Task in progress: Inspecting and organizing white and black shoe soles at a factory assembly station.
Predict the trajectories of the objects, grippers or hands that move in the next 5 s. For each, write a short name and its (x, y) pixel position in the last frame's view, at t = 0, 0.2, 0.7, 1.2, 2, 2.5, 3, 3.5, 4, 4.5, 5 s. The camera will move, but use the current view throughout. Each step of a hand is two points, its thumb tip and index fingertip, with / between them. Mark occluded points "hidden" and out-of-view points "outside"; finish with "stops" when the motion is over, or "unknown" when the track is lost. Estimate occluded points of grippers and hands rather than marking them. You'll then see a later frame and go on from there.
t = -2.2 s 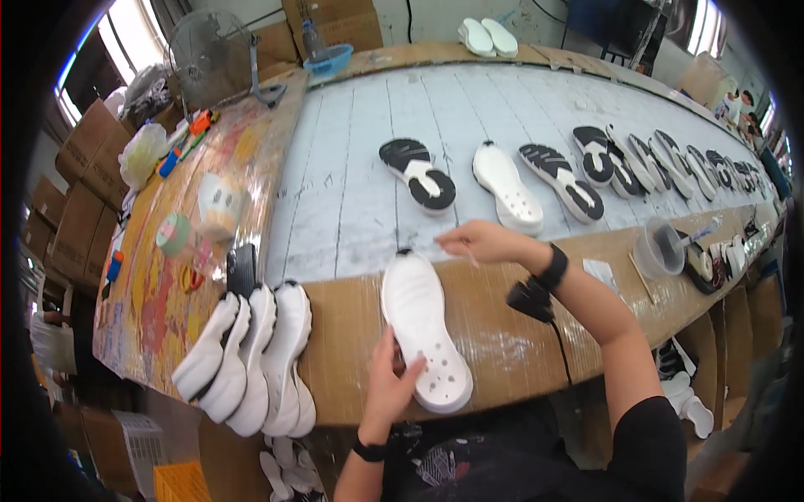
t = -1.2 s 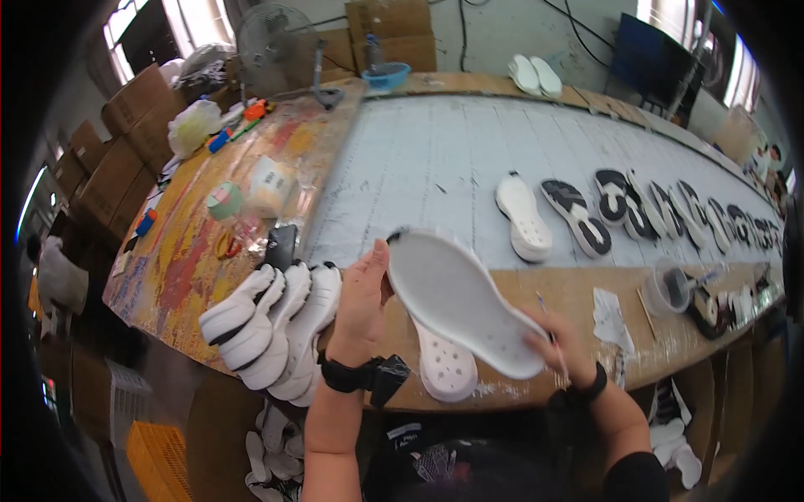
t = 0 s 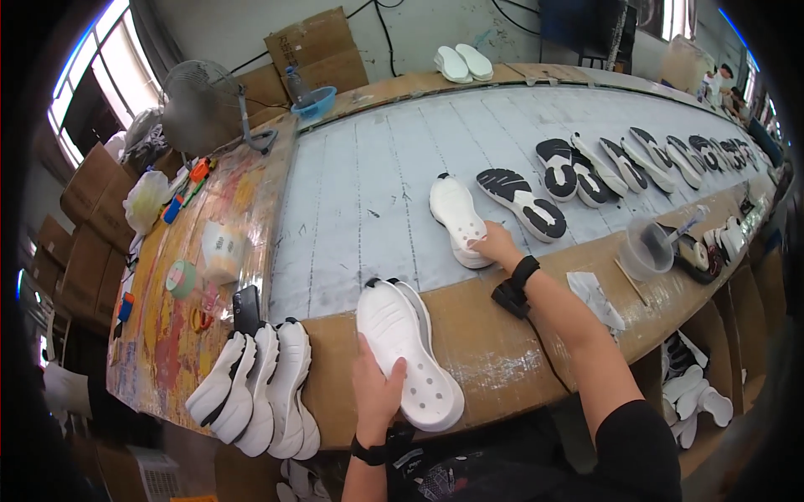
white and black shoe sole: (404, 354) (441, 414) stops
white and black shoe sole: (460, 221) (439, 235) (414, 368) (394, 338) (429, 382) stops
white and black shoe sole: (521, 203) (521, 203) (521, 203) (521, 203) (499, 201) (434, 344) (426, 311) (413, 363) (424, 351) (424, 372) (424, 372)
white and black shoe sole: (557, 168) (557, 168) (557, 168) (557, 168) (557, 168) (557, 168) (557, 168) (557, 168) (557, 168) (519, 161) (422, 255)
thin pen with blue tip: hidden hidden (533, 344) (498, 376) (539, 341) (562, 319) (543, 369) (515, 427) hidden hidden hidden
left hand: (399, 359)/(360, 332) (398, 358)/(361, 334) (310, 313)/(334, 297) (367, 361)/(364, 322) (404, 363)/(366, 332) (312, 325)/(328, 291) (428, 341)/(394, 285) (365, 343)/(409, 311) (397, 357)/(390, 342) (388, 349)/(372, 317) (350, 314)/(344, 287)
right hand: (470, 233)/(475, 220) (456, 247)/(450, 244) (504, 364)/(489, 355) (470, 387)/(455, 333) (516, 239)/(523, 214) (533, 343)/(521, 307) (503, 325)/(472, 321) (485, 439)/(464, 409) (499, 207)/(515, 172) (551, 173)/(528, 175) (488, 256)/(479, 237)

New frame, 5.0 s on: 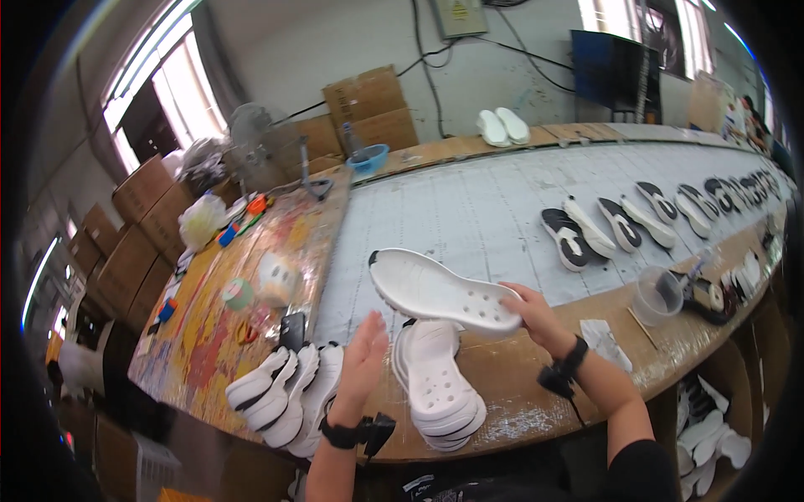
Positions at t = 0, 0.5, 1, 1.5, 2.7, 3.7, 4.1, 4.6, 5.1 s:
white and black shoe sole: (447, 443) (447, 443) (447, 443) (447, 443) (494, 403) (497, 386) (503, 384) (489, 344) (486, 346)
white and black shoe sole: (448, 434) (448, 434) (448, 434) hidden (467, 397) (471, 393) (477, 392) (461, 346) (458, 348)
white and black shoe sole: (452, 424) (452, 424) (452, 424) hidden (458, 394) (455, 408) (461, 410) (442, 355) (438, 356)
white and black shoe sole: (437, 374) (437, 374) (437, 374) hidden (420, 392) (420, 429) (439, 435) (424, 381) (425, 382)
white and black shoe sole: (442, 292) (435, 347) (433, 304) (431, 349) (358, 396) (391, 393) (413, 422) (397, 373) (399, 378)
thin pen with blue tip: hidden hidden (520, 364) (518, 384) hidden (505, 377) (514, 392) hidden hidden
left hand: (385, 334)/(383, 315) (351, 277)/(391, 280) (419, 327)/(405, 299) (407, 337)/(386, 307) (410, 405)/(407, 375) (394, 434)/(381, 400) (423, 458)/(428, 437) (407, 374)/(416, 368) (396, 378)/(415, 380)
right hand: (503, 302)/(498, 287) (527, 372)/(526, 343) (491, 371)/(487, 318) (487, 385)/(479, 348) (462, 384)/(458, 357) (485, 398)/(488, 358) (491, 398)/(493, 366) (481, 338)/(479, 322) (481, 329)/(474, 328)

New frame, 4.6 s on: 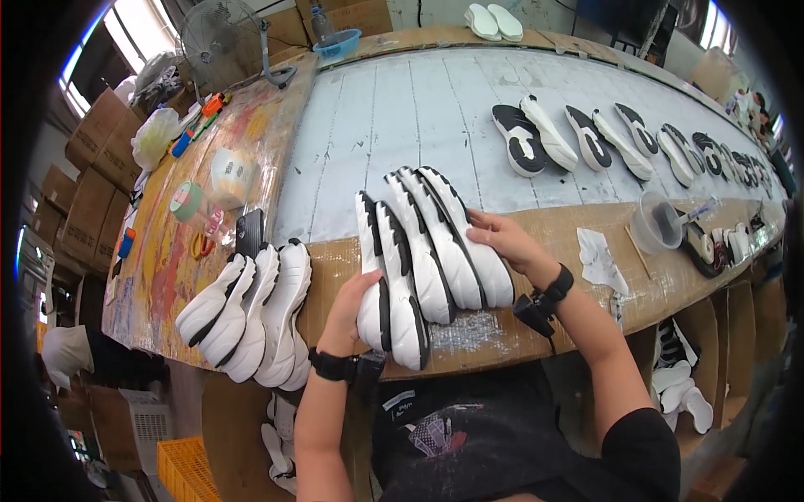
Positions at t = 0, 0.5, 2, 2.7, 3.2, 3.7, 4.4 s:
white and black shoe sole: (475, 241) (470, 243) (501, 250) (480, 259) (507, 236) (580, 275) (308, 416)
white and black shoe sole: (447, 241) (442, 243) (479, 266) (459, 271) (458, 247) (542, 286) hidden
white and black shoe sole: (421, 251) (416, 252) (457, 279) (436, 282) (409, 265) (496, 306) hidden
white and black shoe sole: (401, 282) (401, 284) (435, 288) (414, 293) (360, 285) (445, 329) hidden
white and black shoe sole: (372, 276) (375, 281) (409, 303) (391, 308) (311, 300) (388, 350) (276, 451)
thin pen with blue tip: hidden hidden hidden hidden (519, 332) (546, 356) (363, 464)
left hand: (381, 274)/(391, 266) (368, 279)/(389, 281) (398, 327)/(373, 292) (396, 312)/(370, 287) (405, 333)/(380, 296) (450, 365)/(402, 309) (313, 447)/(308, 417)
right hand: (468, 233)/(463, 214) (466, 222)/(457, 221) (521, 236)/(495, 237) (487, 265)/(477, 259) (482, 325)/(482, 284) (510, 340)/(516, 301) (373, 475)/(322, 474)

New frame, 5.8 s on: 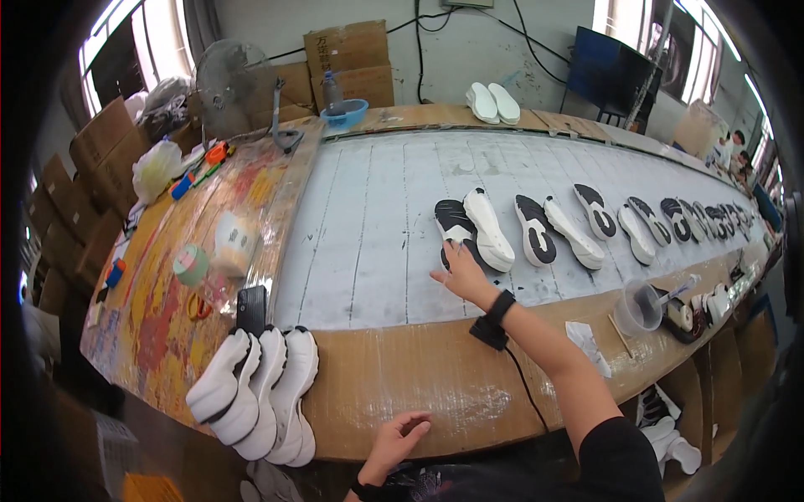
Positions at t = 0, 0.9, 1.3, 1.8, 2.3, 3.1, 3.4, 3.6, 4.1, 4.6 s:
white and black shoe sole: (457, 232) (426, 377) (424, 347) (417, 370) (451, 435) stops
white and black shoe sole: (489, 230) (489, 230) (489, 230) (489, 230) (465, 236) (459, 355) (439, 347) (429, 378) (430, 368) (452, 425)
white and black shoe sole: (535, 230) (535, 230) (535, 230) (535, 230) (535, 230) (535, 230) (535, 230) (535, 230) (535, 230) (469, 284)
thin pen with blue tip: hidden (535, 377) (516, 396) (488, 420) (511, 406) (543, 384) (510, 379) (497, 428) hidden hidden
left hand: (426, 427)/(428, 416) (329, 322)/(355, 324) (433, 373)/(398, 333) (404, 378)/(425, 365) (422, 412)/(394, 379) (387, 320)/(389, 298) (417, 365)/(407, 338) (394, 366)/(401, 342) (413, 379)/(387, 349) (386, 339)/(370, 314)
right hand: (433, 280)/(443, 248) (501, 397)/(502, 369) (478, 378)/(455, 371) (462, 421)/(450, 396) (465, 258)/(473, 252) (507, 380)/(492, 354) (484, 392)/(475, 351) (476, 450)/(460, 393) (471, 270)/(482, 241) (523, 295)/(509, 275)

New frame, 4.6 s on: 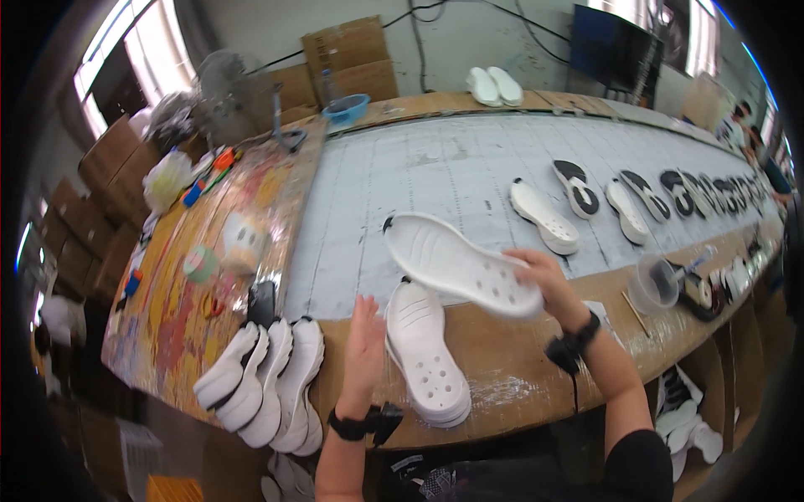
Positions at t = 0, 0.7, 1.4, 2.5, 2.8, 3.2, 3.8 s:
white and black shoe sole: (462, 266) (425, 311) (450, 397) stops
white and black shoe sole: (544, 217) (544, 217) (541, 218) (467, 313) (436, 303) (440, 326) (449, 389)
thin pen with blue tip: hidden (506, 359) hidden hidden (532, 367) (508, 352) hidden
left hand: (382, 321)/(370, 299) (418, 346)/(395, 312) (420, 360)/(405, 336) (429, 330)/(411, 262) (400, 327)/(376, 287) (410, 327)/(406, 299) (391, 343)/(393, 328)
right hand: (519, 276)/(505, 256) (478, 362)/(474, 320) (558, 222)/(566, 214) (527, 334)/(499, 322) (499, 375)/(507, 308) (483, 374)/(461, 325) (560, 217)/(576, 193)

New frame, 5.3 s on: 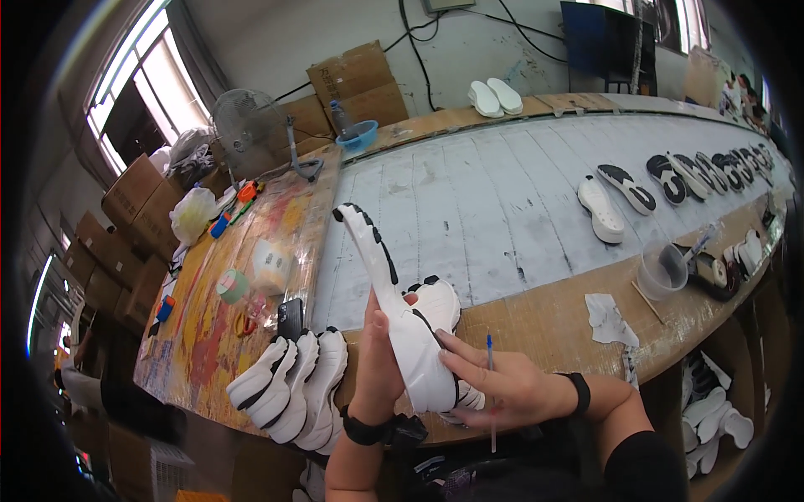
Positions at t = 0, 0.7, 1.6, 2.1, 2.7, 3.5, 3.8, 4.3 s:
white and black shoe sole: (464, 409) (464, 409) (464, 409) (464, 409) (464, 409) (459, 398) (525, 355) (545, 352)
white and black shoe sole: (456, 399) (456, 399) (456, 399) (456, 399) (456, 399) (435, 388) (494, 363) (518, 360)
white and black shoe sole: (446, 386) (446, 386) (446, 386) (446, 386) (446, 386) (411, 384) (468, 372) (492, 370)
white and black shoe sole: (437, 307) (437, 307) (437, 307) (437, 307) (437, 307) (386, 389) (442, 380) (470, 377)
white and black shoe sole: (404, 314) (418, 329) (426, 342) (426, 342) (426, 342) (356, 388) (411, 380) (443, 371)
white and black shoe sole: (601, 210) (598, 212) (439, 284) (423, 243) (405, 287) (341, 363) (383, 370) (420, 369)
thin pen with blue tip: (491, 392) (630, 238) (597, 274) (529, 334) (511, 342) hidden hidden hidden
left hand: (372, 316)/(379, 288) (401, 323)/(404, 327) (329, 201)/(374, 207) (404, 289)/(412, 257) (372, 269)/(377, 251) (331, 372)/(342, 362) (387, 384)/(402, 367) (416, 378)/(430, 375)
right hand: (460, 407)/(443, 356) (607, 228)/(618, 232) (545, 320)/(538, 310) (499, 330)/(508, 266) (480, 354)/(469, 308) (421, 367)/(418, 360) (485, 344)/(475, 329) (526, 346)/(520, 321)

